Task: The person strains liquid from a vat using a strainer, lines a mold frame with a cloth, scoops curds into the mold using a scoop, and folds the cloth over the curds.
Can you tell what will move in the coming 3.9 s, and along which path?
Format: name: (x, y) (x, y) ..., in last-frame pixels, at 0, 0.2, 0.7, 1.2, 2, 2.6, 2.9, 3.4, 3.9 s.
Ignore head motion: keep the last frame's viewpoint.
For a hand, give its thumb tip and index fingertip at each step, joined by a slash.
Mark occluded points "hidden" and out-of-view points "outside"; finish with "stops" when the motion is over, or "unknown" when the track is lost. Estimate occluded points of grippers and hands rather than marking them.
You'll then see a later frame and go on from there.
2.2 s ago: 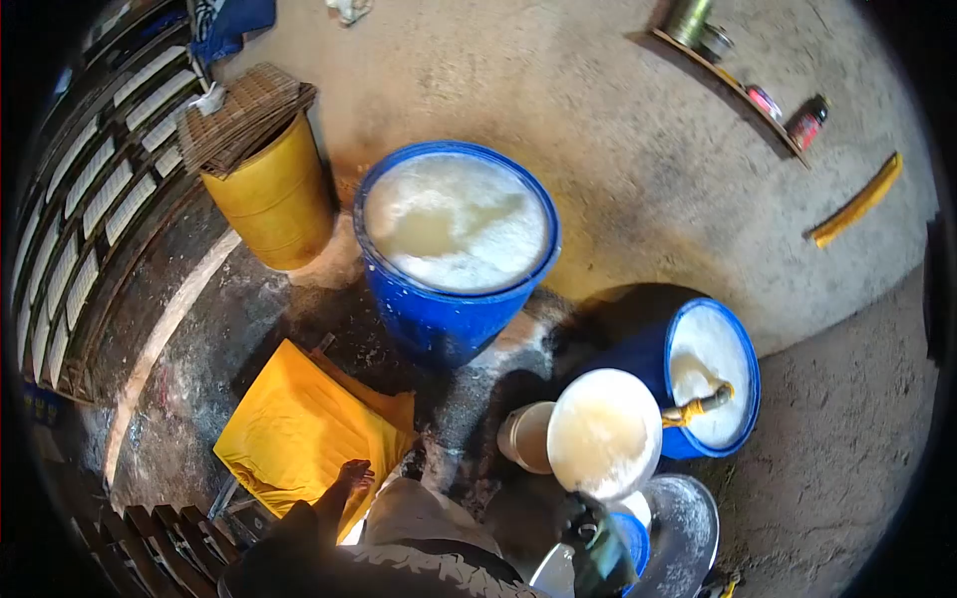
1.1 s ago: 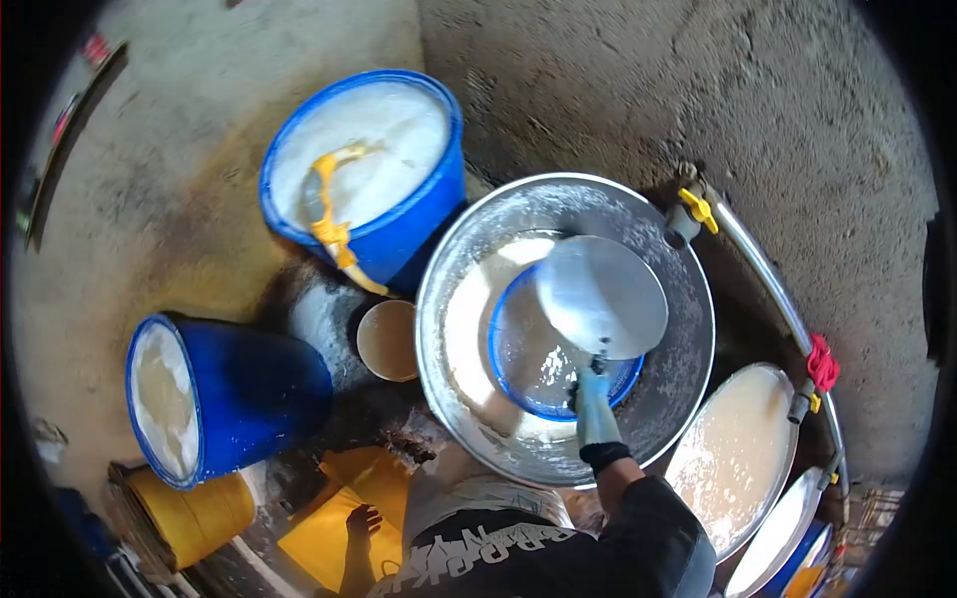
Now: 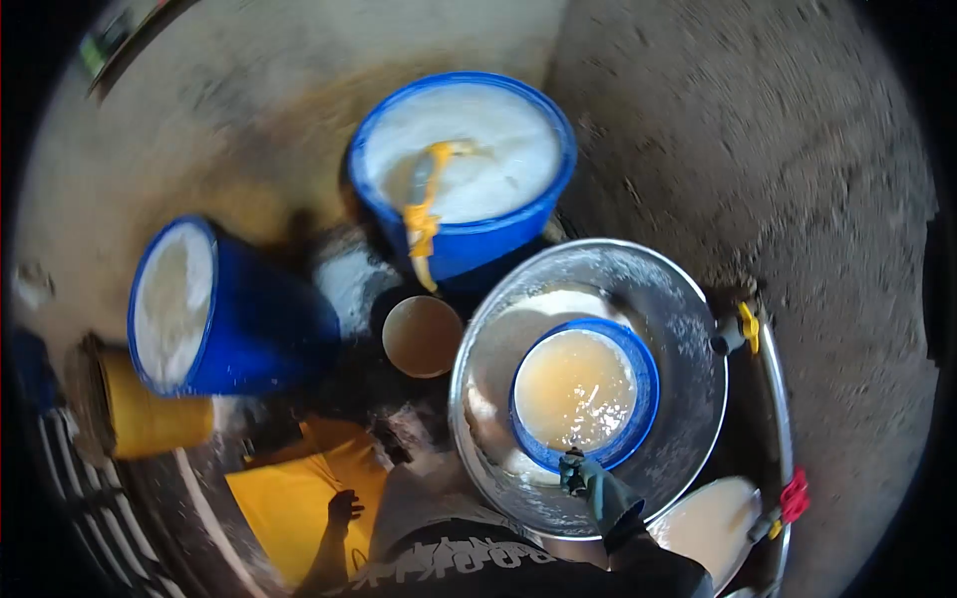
round metal scoop with black handle: (576, 392) (519, 392) (162, 367) (123, 261) (654, 394) (590, 392) (528, 405) (177, 399) (125, 290)
left hand: (346, 492)/(354, 491) (334, 497)/(338, 494) (290, 512)/(296, 511) (296, 522)/(303, 522) (364, 475)/(367, 473) (364, 476)/(367, 473) (340, 492)/(345, 488) (295, 519)/(301, 517) (301, 531)/(306, 531)
right hand: (566, 455)/(569, 466) (519, 463)/(520, 474) (194, 417)/(194, 421) (165, 317)/(171, 315) (633, 439)/(635, 441) (588, 449)/(585, 453) (531, 475)/(532, 483) (214, 450)/(224, 466) (162, 333)/(166, 336)

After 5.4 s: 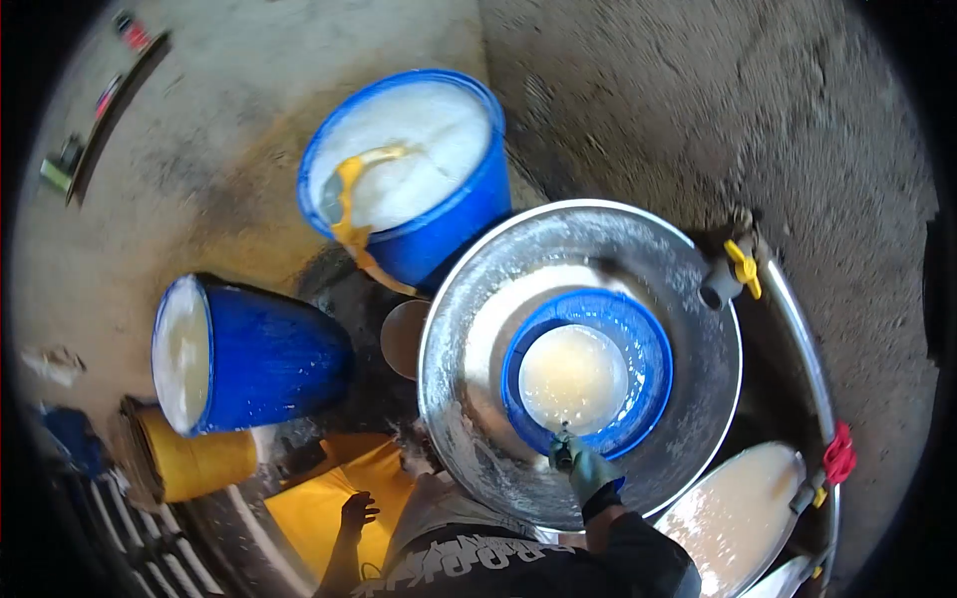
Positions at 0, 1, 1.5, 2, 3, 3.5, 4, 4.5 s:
round metal scoop with black handle: (573, 381) (403, 154) (656, 368) (636, 363) (364, 292) (497, 165) (662, 368) (641, 325)
left hand: (363, 496)/(370, 494) (326, 515)/(334, 512) (363, 495)/(368, 494) (392, 466)/(395, 467) (346, 518)/(353, 514) (342, 496)/(350, 494) (531, 356)/(523, 352) (525, 357)/(525, 355)
right hand: (569, 441)/(564, 448) (432, 256)/(433, 268) (625, 421)/(626, 426) (627, 410)/(627, 411) (388, 334)/(387, 341) (502, 308)/(513, 310) (645, 422)/(651, 427) (683, 356)/(690, 354)

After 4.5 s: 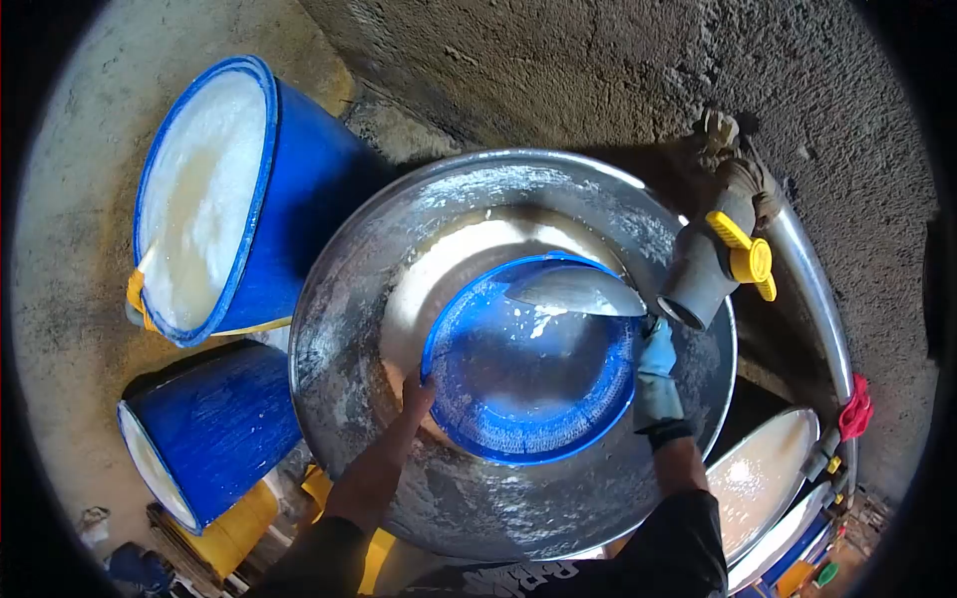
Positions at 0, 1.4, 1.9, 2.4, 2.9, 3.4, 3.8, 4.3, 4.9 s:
round metal scoop with black handle: (580, 293) (279, 546) hidden hidden hidden hidden hidden hidden outside
blue plastic strainer basket: (531, 359) (520, 407) (446, 447) (539, 592) outside (667, 543) (687, 548) (724, 550) (724, 550)
left hand: (431, 376)/(433, 370) (414, 522)/(418, 511) (347, 576)/(348, 557) outside outside outside outside (430, 575)/(433, 563) (310, 511)/(315, 515)
right hand: (647, 330)/(657, 323) (360, 584)/(365, 592) unknown

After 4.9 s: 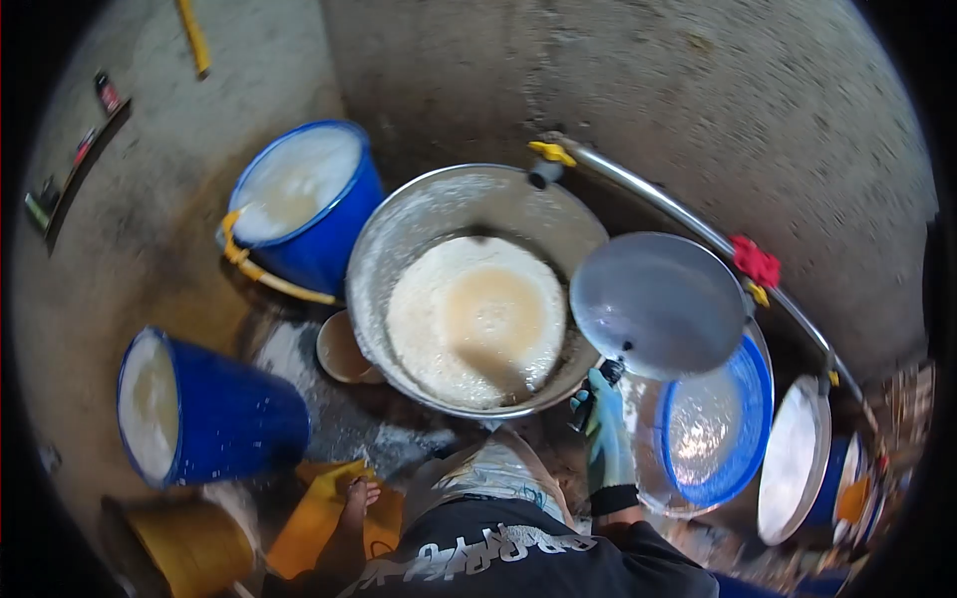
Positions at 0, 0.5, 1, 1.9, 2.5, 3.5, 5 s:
round metal scoop with black handle: (656, 306) (531, 288) (489, 345) (447, 353) (374, 582) (271, 463) (480, 355)
left hand: (364, 476)/(370, 481) (402, 515)/(406, 517) (423, 507)/(430, 517) (463, 561)/(466, 558) outside outside (459, 555)/(461, 551)
right hand: (596, 373)/(598, 376) (552, 331)/(560, 330) (522, 361)/(526, 363) (526, 371)/(533, 367) (438, 570)/(441, 569) (335, 489)/(332, 475) (547, 382)/(552, 380)

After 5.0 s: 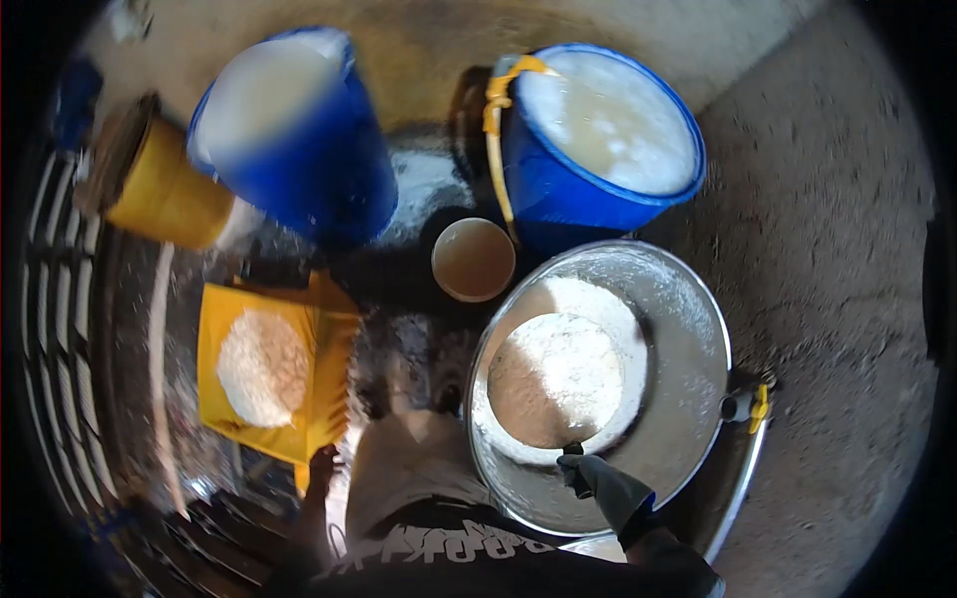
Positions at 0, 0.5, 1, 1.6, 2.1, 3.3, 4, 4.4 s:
round metal scoop with black handle: (556, 381) (385, 390) (238, 377) (266, 254) (652, 409) (578, 375) (268, 390) (237, 366)
left hand: (330, 448)/(334, 447) (297, 479)/(302, 478) (278, 499)/(286, 499) (268, 479)/(275, 479) (327, 425)/(329, 423) (340, 434)/(347, 432) (282, 489)/(289, 489) (277, 497)/(284, 498)
right hand: (559, 459)/(564, 464) (395, 459)/(400, 464) (266, 418)/(270, 420) (296, 311)/(306, 304) (598, 430)/(597, 433) (567, 450)/(569, 456) (305, 448)/(309, 453) (268, 401)/(270, 403)

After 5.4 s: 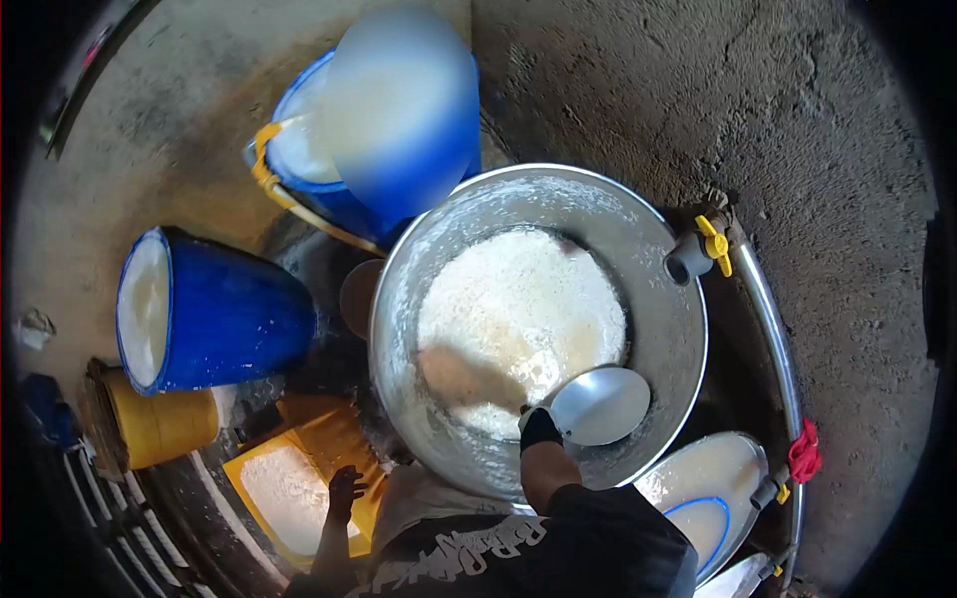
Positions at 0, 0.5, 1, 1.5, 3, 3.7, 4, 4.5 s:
round metal scoop with black handle: (598, 407) (583, 313) (490, 338) (295, 481) (583, 314) (550, 386) (507, 404) (408, 420)
left hand: (350, 476)/(354, 469) (358, 461)/(356, 460) (344, 492)/(350, 487) (355, 563)/(360, 559) (340, 496)/(344, 492) (351, 476)/(351, 477) (353, 490)/(355, 488) (355, 533)/(360, 530)
right hand: (550, 391)/(546, 397) (556, 356)/(560, 361) (515, 425)/(521, 429) (351, 522)/(354, 526) (614, 366)/(620, 366) (604, 396)/(605, 396) (562, 432)/(565, 438) (480, 485)/(489, 491)

